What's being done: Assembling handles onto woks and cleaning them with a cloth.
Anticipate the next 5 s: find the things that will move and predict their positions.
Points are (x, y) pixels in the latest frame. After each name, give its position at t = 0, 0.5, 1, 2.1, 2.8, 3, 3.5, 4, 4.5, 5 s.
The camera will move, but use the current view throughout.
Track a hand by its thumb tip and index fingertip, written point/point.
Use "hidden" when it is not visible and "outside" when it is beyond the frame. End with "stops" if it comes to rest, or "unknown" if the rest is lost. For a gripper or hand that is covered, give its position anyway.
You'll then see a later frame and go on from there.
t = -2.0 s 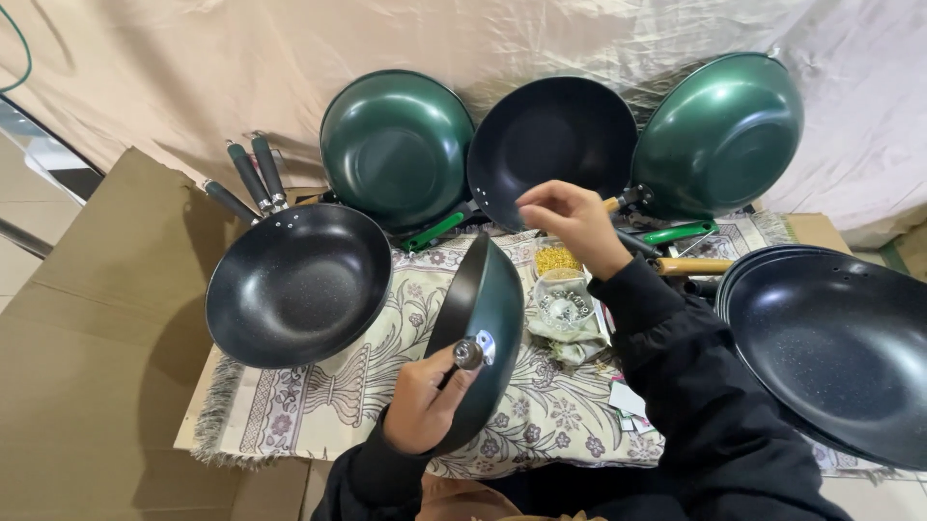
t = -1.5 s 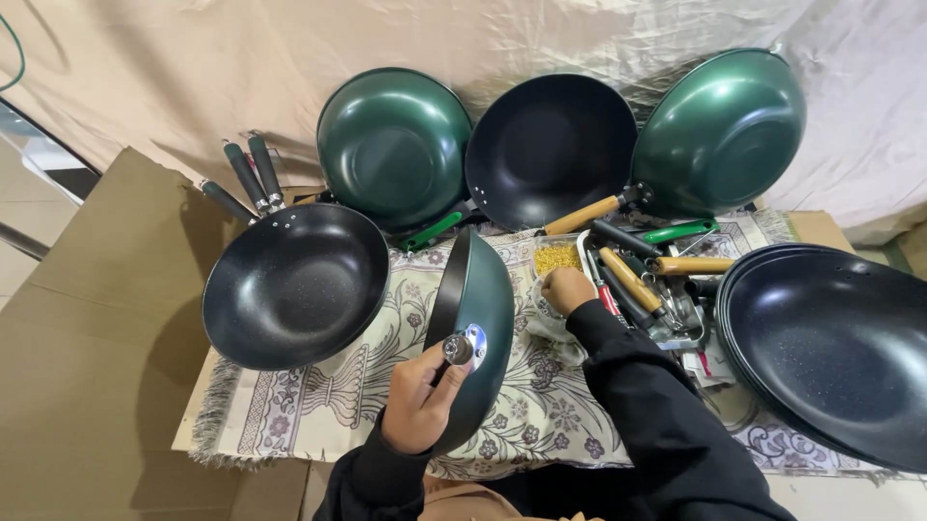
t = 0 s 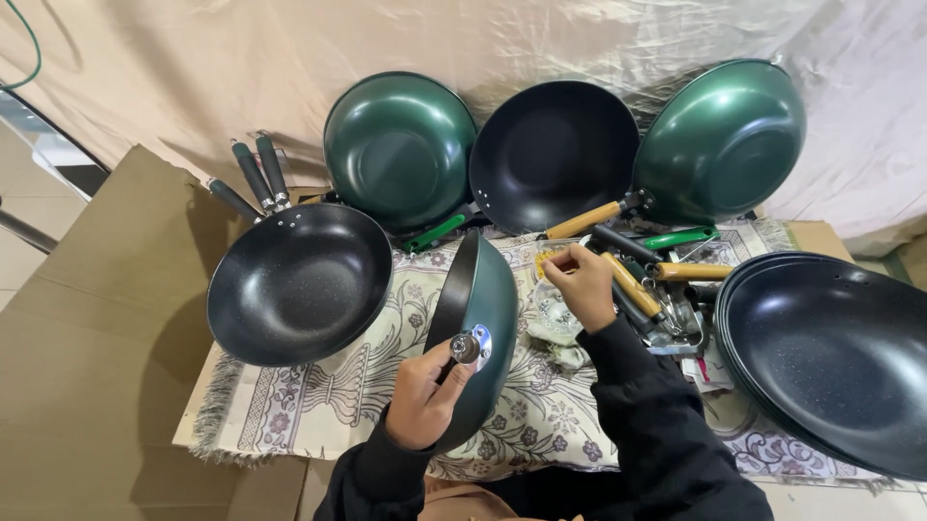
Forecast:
small silver fastener: (546, 262) (486, 330) (483, 334) (489, 335) stops
left hand: (472, 358)/(484, 365) (475, 363)/(490, 356) (476, 363)/(491, 343) (478, 362)/(494, 353) (480, 364)/(494, 341) (483, 366)/(498, 339) (483, 365)/(496, 340) (483, 364)/(497, 343) (482, 362)/(496, 343) (484, 366)/(498, 336)
right hand: (546, 267)/(553, 274) (487, 340)/(490, 331) (499, 336)/(486, 334) (494, 341)/(493, 342) (493, 339)/(489, 331) (492, 341)/(499, 333) (505, 346)/(502, 332) (502, 351)/(501, 334) (501, 349)/(506, 339) (501, 347)/(496, 326)

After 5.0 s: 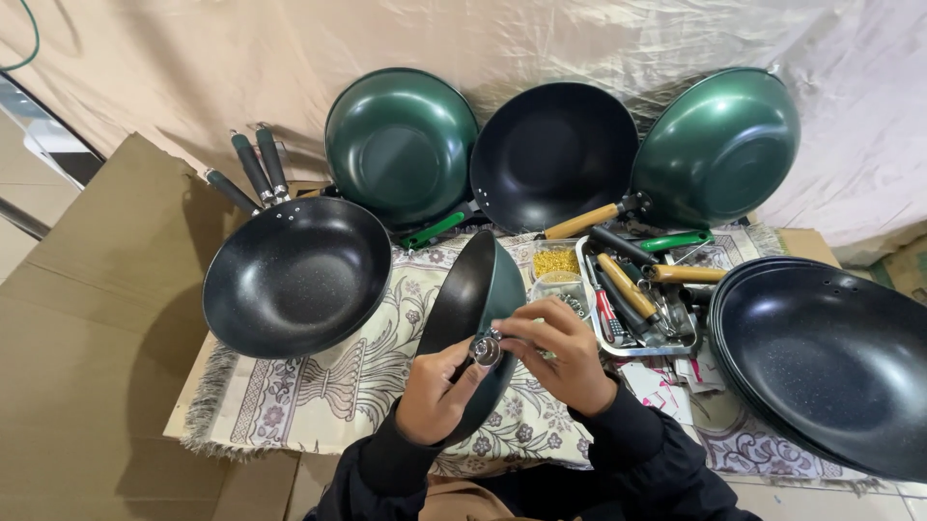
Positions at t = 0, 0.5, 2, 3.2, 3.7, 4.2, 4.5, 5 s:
left hand: (485, 361)/(498, 332) (486, 361)/(498, 336) (493, 362)/(497, 327) (494, 361)/(490, 322) (494, 362)/(489, 323) (498, 358)/(501, 330) (517, 382)/(491, 375) (489, 361)/(472, 380)
right hand: (502, 343)/(498, 322) (507, 342)/(503, 328) (510, 339)/(506, 330) (509, 337)/(508, 329) (510, 339)/(512, 330) (511, 332)/(500, 312) (515, 323)/(487, 325) (515, 315)/(497, 300)

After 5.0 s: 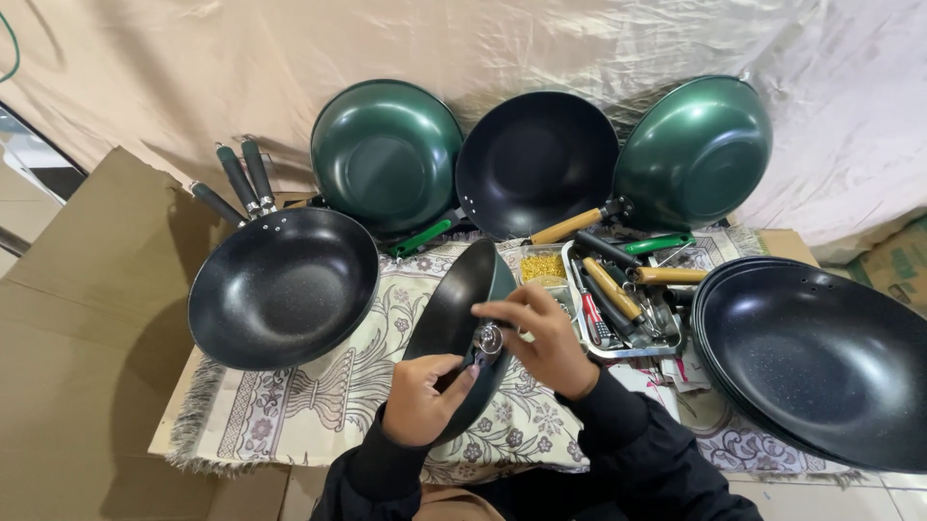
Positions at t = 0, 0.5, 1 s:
right hand: (501, 320)/(482, 305) (553, 291)/(549, 289) (549, 312)/(544, 316)

